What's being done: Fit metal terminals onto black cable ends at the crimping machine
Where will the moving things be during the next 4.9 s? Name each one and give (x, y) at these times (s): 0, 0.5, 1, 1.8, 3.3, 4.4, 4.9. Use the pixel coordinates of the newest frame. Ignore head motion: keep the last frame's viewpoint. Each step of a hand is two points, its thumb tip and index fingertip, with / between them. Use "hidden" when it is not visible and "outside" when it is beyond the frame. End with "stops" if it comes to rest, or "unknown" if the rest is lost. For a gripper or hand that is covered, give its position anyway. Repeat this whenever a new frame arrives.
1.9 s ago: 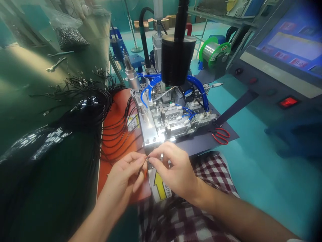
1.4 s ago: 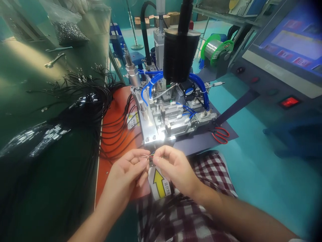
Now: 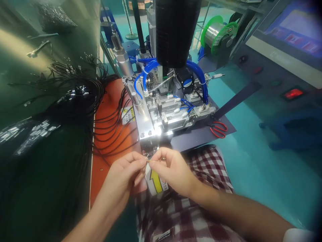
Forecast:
black cable with stripped wire end: (148, 161) (149, 160) (153, 167) (153, 164) (150, 161) (152, 160) (154, 166)
left hand: (148, 158)/(143, 170) (149, 160)/(144, 170) (156, 169)/(150, 173) (156, 165)/(153, 166) (152, 160)/(148, 165) (154, 161)/(149, 165) (157, 167)/(152, 170)
right hand: (148, 165)/(155, 167) (151, 160)/(154, 163) (151, 163)/(155, 167) (155, 160)/(157, 163) (153, 159)/(156, 164) (157, 156)/(155, 154) (155, 163)/(158, 166)

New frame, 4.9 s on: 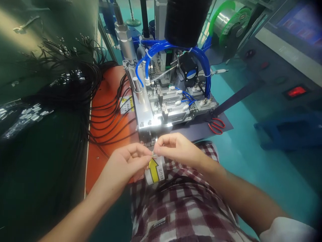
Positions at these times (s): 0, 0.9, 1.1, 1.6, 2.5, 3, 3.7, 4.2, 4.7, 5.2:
black cable with stripped wire end: (152, 155) (150, 151) (150, 150) (150, 150) (154, 141) (155, 140) (153, 140) (156, 140) stops
left hand: (155, 156)/(150, 159) (154, 150)/(147, 161) (155, 150)/(147, 161) (153, 148)/(146, 159) (155, 138)/(150, 149) (155, 141)/(152, 146) (153, 139)/(150, 148) (155, 141)/(153, 144) (151, 146)/(156, 143) (149, 146)/(153, 142)
right hand: (153, 153)/(156, 156) (153, 150)/(155, 153) (150, 151)/(153, 151) (150, 148)/(154, 152) (156, 143)/(157, 145) (157, 140)/(158, 144) (155, 140)/(157, 143) (159, 138)/(161, 144) (162, 140)/(164, 144) (160, 139)/(161, 143)

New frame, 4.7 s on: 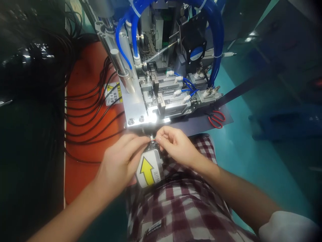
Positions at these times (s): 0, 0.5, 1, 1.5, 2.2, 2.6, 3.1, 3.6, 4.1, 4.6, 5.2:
left hand: (144, 147)/(151, 142) (141, 147)/(147, 141) (140, 147)/(148, 140) (136, 153)/(150, 140) (133, 153)/(148, 140) (133, 155)/(149, 140) (133, 157)/(149, 140) (134, 156)/(149, 140) (131, 153)/(148, 140) (131, 154)/(148, 140) (131, 156)/(148, 140)

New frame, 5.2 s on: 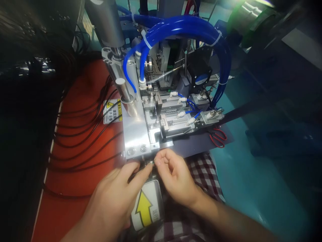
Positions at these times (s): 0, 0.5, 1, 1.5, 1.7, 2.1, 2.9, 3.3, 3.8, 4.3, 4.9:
left hand: (127, 186)/(148, 166) (126, 187)/(148, 166) (131, 181)/(149, 166) (136, 178)/(149, 168) stops
right hand: (156, 160)/(157, 166) (159, 159)/(160, 165) (156, 164)/(159, 167) (154, 165)/(159, 167) (156, 166)/(159, 168) (160, 164)/(160, 166) (156, 161)/(156, 166) (161, 164)/(156, 160) (158, 168)/(154, 167) (158, 163)/(158, 165) (157, 164)/(155, 167)

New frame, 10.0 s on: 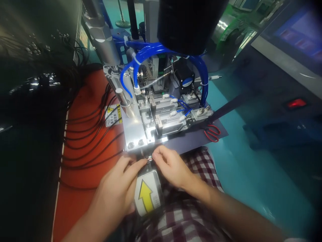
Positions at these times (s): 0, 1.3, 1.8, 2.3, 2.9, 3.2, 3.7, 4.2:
left hand: (133, 172)/(145, 163) (129, 171)/(141, 163) (132, 170)/(140, 163) (131, 170)/(140, 163) (130, 169)/(140, 163) (131, 170)/(139, 164) (126, 174)/(139, 164) (128, 173)/(140, 164)

